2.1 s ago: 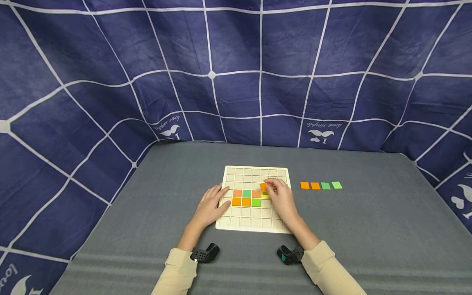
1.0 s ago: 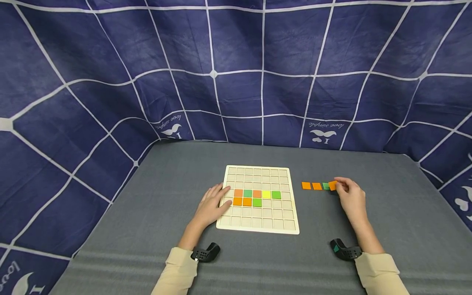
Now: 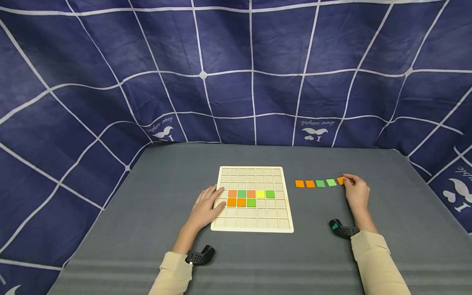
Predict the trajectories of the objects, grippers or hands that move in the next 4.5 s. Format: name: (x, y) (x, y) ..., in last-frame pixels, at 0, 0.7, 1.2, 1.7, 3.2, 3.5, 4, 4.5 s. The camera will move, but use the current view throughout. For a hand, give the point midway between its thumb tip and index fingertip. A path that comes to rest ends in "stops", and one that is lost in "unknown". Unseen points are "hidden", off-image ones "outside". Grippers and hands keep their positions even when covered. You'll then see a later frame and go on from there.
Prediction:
lime green square tile: (270, 194) (270, 194) (270, 194) (270, 194) (271, 197) (274, 195) (286, 188) (307, 191)
right hand: (349, 177) (355, 178) (319, 171) (276, 190) (272, 196) (274, 194) (287, 186) (306, 190)

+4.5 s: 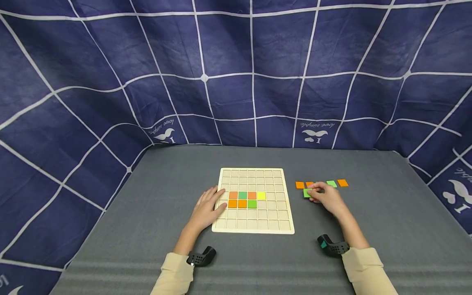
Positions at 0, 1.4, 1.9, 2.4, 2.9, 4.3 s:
right hand: (307, 191) (302, 193) (301, 193) (302, 193) (303, 190) (259, 198)

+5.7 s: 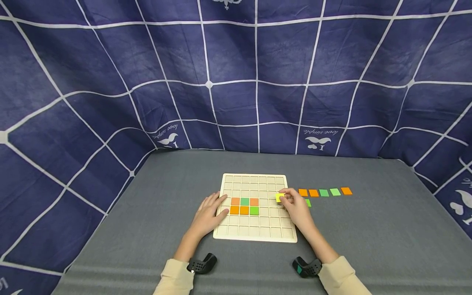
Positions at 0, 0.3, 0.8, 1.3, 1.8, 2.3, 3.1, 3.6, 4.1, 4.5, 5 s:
yellow square tile: (280, 197) (297, 198) (321, 196) (319, 201) stops
right hand: (278, 197) (296, 197) (323, 194) (319, 199) (319, 200) (320, 201) (323, 195) (307, 197) (276, 215) (260, 210) (252, 202)

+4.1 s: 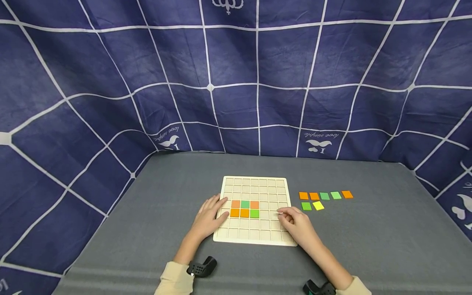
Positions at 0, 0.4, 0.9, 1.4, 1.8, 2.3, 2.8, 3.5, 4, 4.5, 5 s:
salmon square tile: (254, 205) (254, 205) (254, 205) (255, 204) (255, 204) (254, 204) (258, 201) (284, 191) (324, 200) (332, 205) (332, 205)
right hand: (276, 217) (260, 212) (252, 205) (252, 206) (252, 206) (252, 206) (256, 201) (284, 190) (325, 197) (334, 202) (332, 204)

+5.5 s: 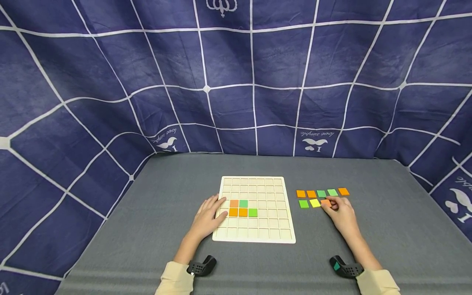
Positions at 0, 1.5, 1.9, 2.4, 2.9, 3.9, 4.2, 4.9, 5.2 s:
teal green square tile: (243, 203) (243, 203) (243, 203) (244, 203) (244, 203) (242, 203) (246, 200) (293, 199) (314, 196)
right hand: (326, 203) (252, 208) (240, 203) (236, 204) (238, 204) (237, 205) (240, 202) (289, 201) (312, 197)

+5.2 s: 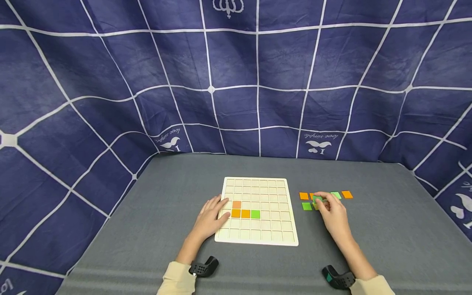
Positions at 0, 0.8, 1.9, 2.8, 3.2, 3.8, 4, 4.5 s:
teal green square tile: (318, 198) (343, 205) stops
right hand: (316, 199) (347, 204) (344, 199) (263, 209) (238, 205) (233, 207) (233, 207) (237, 205)

